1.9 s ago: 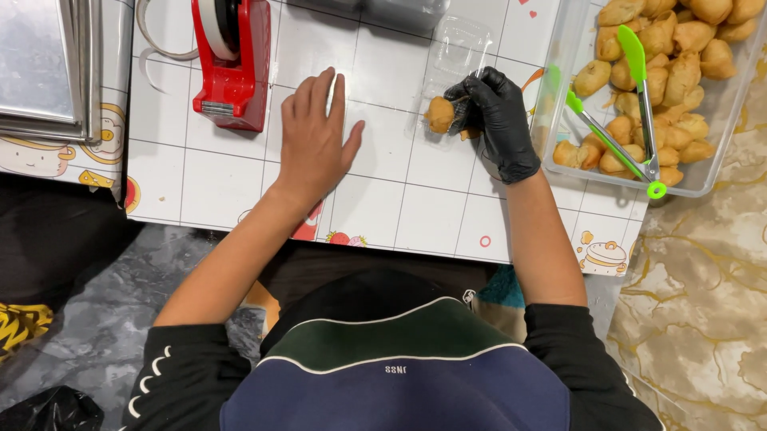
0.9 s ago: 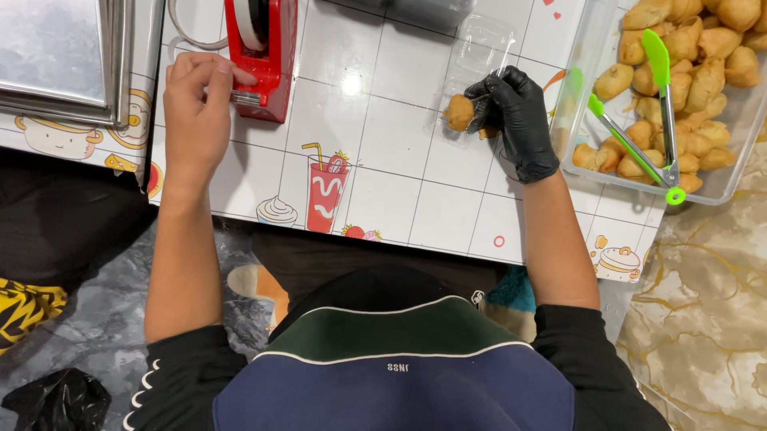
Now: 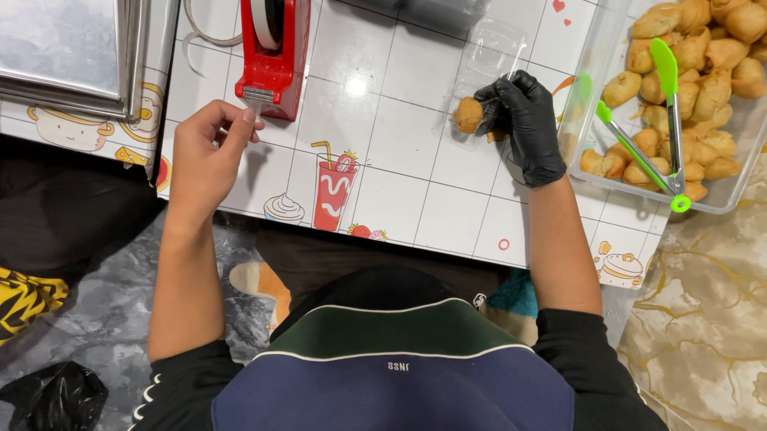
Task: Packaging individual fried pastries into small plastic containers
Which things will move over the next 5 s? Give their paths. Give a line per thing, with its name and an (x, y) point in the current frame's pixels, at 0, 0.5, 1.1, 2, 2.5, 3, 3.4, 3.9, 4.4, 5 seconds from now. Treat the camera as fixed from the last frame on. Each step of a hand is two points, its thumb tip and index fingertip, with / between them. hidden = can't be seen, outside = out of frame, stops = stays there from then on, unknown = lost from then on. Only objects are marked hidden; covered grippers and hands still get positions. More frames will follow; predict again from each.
strip of clear tape: (254, 109) (256, 109) (341, 107) (463, 102) (451, 90) (458, 96) (454, 99) hidden hidden hidden
left hand: (249, 111)/(254, 131) (257, 112)/(256, 126) (253, 143)/(266, 149) (463, 106)/(450, 57) (449, 86)/(441, 42) (457, 96)/(446, 52) (452, 103)/(453, 57) (448, 87)/(445, 91) (445, 106)/(466, 69) (447, 103)/(461, 77)
right hand: (498, 86)/(497, 94) (496, 83)/(497, 89) (489, 91)/(501, 81) (499, 79)/(511, 53) (511, 97)/(491, 62) (475, 106)/(494, 55) (470, 100)/(492, 62) (480, 93)/(502, 50) stops

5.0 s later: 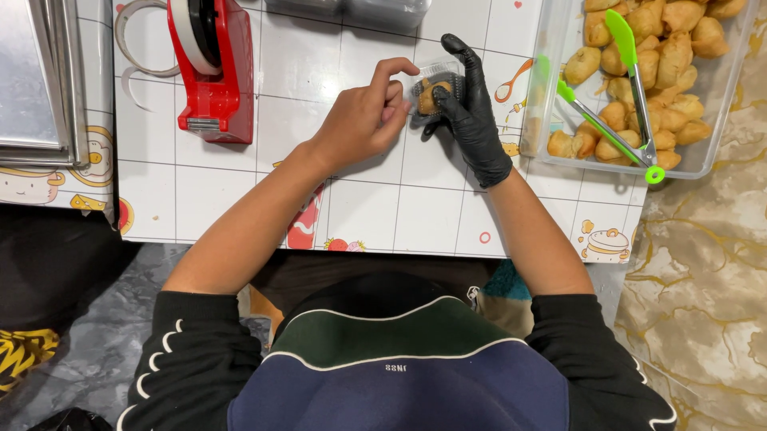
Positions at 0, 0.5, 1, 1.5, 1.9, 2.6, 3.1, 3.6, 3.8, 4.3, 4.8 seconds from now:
small clear clamshell container with a fried pastry: (436, 93) (436, 93) (436, 93) (435, 96) (438, 94) (437, 95) (436, 96) (434, 96) (433, 98) (424, 103) (431, 86)
strip of clear tape: hidden hidden hidden hidden (412, 102) (413, 99) (413, 99) (410, 100) (411, 101) (403, 85) (407, 84)
left hand: (403, 104)/(412, 75) (417, 104)/(402, 72) (410, 110)/(405, 102) (405, 109)/(403, 104) (403, 105)/(411, 99) (413, 102)/(413, 97) (408, 103)/(406, 100) (402, 97)/(401, 105) (409, 101)/(403, 111) (397, 92)/(394, 82) (384, 88)/(399, 67)
right hand: (435, 88)/(447, 40) (433, 90)/(449, 41) (427, 97)/(445, 53) (425, 98)/(437, 68) (434, 92)/(444, 63) (433, 94)/(441, 63) (431, 96)/(438, 65) (437, 98)/(438, 59) (436, 100)/(434, 62) (427, 107)/(426, 59) (443, 84)/(451, 46)

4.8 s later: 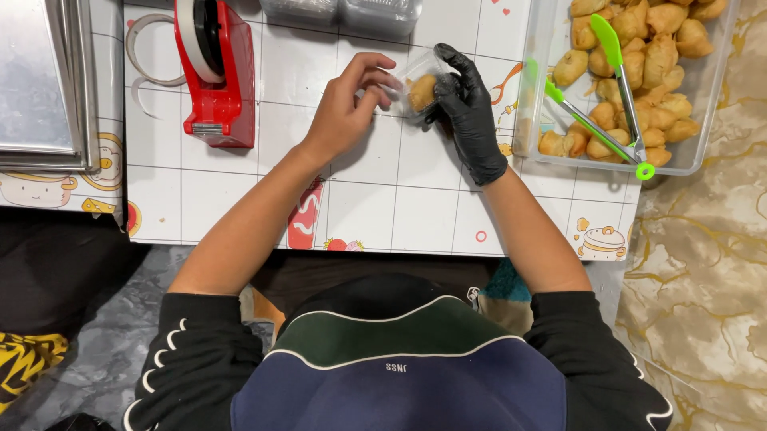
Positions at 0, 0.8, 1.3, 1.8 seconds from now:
small clear clamshell container with a fried pastry: (423, 89) (428, 84) (414, 86) (367, 79)
strip of clear tape: (399, 86) (403, 84) (381, 94) hidden
left hand: (377, 90)/(391, 70) (381, 96)/(399, 71) (379, 104)/(384, 96) (311, 112)/(314, 88)
right hand: (434, 86)/(441, 50) (430, 87)/(438, 45) (420, 94)/(427, 57) (378, 89)/(384, 49)

